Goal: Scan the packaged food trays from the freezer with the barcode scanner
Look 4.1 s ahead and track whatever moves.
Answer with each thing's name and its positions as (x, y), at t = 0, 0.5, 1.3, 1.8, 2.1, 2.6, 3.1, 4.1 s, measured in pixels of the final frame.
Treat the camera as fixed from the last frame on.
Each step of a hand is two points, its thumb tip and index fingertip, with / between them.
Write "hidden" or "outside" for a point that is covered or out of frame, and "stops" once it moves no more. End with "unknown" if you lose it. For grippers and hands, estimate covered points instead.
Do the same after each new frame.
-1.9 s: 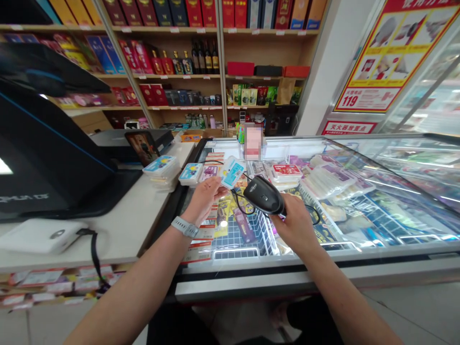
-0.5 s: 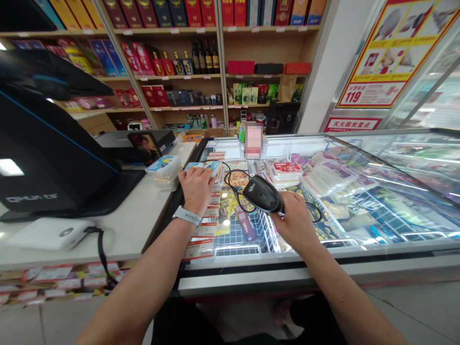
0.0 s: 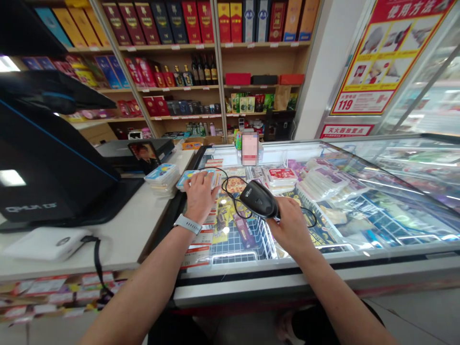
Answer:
red-label food tray: (282, 174) (282, 174) (245, 178) (224, 181) (228, 181) (228, 182) (230, 182) (198, 168)
left hand: (219, 186)/(216, 175) (268, 185)/(274, 169) (241, 187)/(241, 188) (222, 188)/(219, 186) (226, 189)/(221, 189) (227, 191)/(222, 190) (229, 191)/(224, 191) (195, 179)/(192, 174)

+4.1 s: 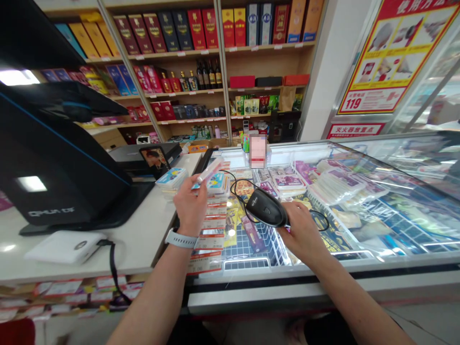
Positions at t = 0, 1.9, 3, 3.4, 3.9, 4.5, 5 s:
black barcode scanner: (267, 207) (271, 202) (271, 202) (271, 201) (270, 202) (279, 196) (287, 191)
red-label food tray: (209, 172) (195, 180) stops
purple-label food tray: (288, 180) hidden (238, 179) (235, 179) (225, 175) (215, 178) (215, 178)
right hand: (280, 221)/(273, 212) (284, 218)/(280, 208) (283, 218)/(278, 208) (283, 218)/(279, 209) (282, 218)/(278, 207) (290, 213)/(288, 202) (295, 208)/(296, 199)

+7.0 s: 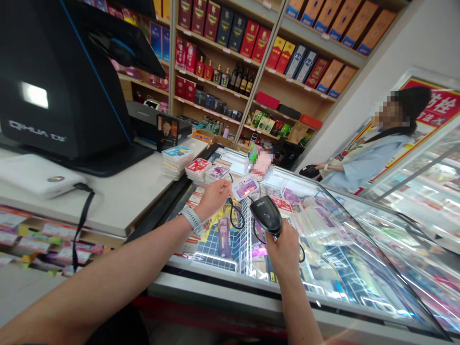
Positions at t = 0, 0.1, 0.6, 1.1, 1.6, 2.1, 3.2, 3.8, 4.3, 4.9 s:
purple-label food tray: (246, 188) (246, 188) (246, 188) (246, 187) (247, 187) (245, 183) (211, 160) (212, 165) stops
red-label food tray: (282, 205) (282, 205) (282, 205) (282, 205) (282, 205) (282, 205) (282, 205) (282, 205) (282, 205) (239, 186)
left hand: (232, 188)/(234, 188) (233, 188)/(234, 189) (233, 188)/(234, 189) (232, 186)/(234, 188) (232, 186)/(234, 187) (231, 185)/(233, 186) (207, 164)/(208, 162) (271, 211)/(277, 202) (271, 207)/(269, 201) (233, 188)/(232, 192)

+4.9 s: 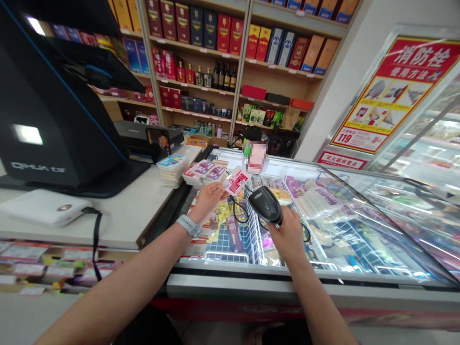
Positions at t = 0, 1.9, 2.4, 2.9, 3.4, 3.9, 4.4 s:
red-label food tray: (236, 182) (217, 170) stops
yellow-label food tray: (280, 195) (280, 195) (280, 195) (263, 184) (240, 183) stops
left hand: (230, 185)/(231, 188) (239, 190)/(244, 174) unknown

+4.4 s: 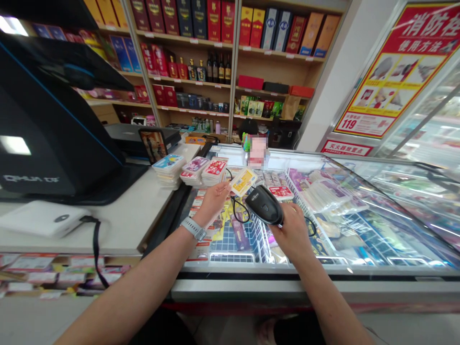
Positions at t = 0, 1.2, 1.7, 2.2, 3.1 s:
yellow-label food tray: (243, 182) (196, 163) stops
red-label food tray: (281, 192) (281, 192) (281, 192) (259, 176) (241, 182)
left hand: (235, 186)/(237, 185) (242, 194)/(249, 182) unknown

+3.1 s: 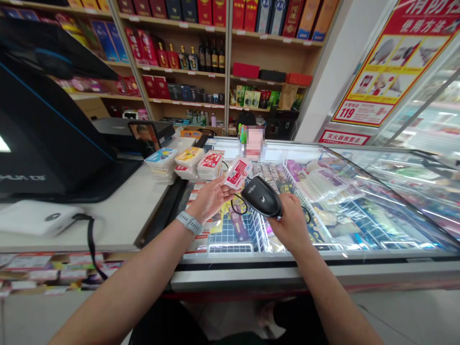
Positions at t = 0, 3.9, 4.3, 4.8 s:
black barcode scanner: (262, 196) (272, 193) stops
red-label food tray: (237, 173) (211, 158) stops
purple-label food tray: hidden (279, 172) (263, 175) (238, 179)
left hand: (226, 178)/(237, 178) (271, 181)/(277, 170) unknown
right hand: (269, 211)/(268, 206) (278, 206)/(279, 197) (279, 207)/(280, 199) (275, 208)/(275, 202)

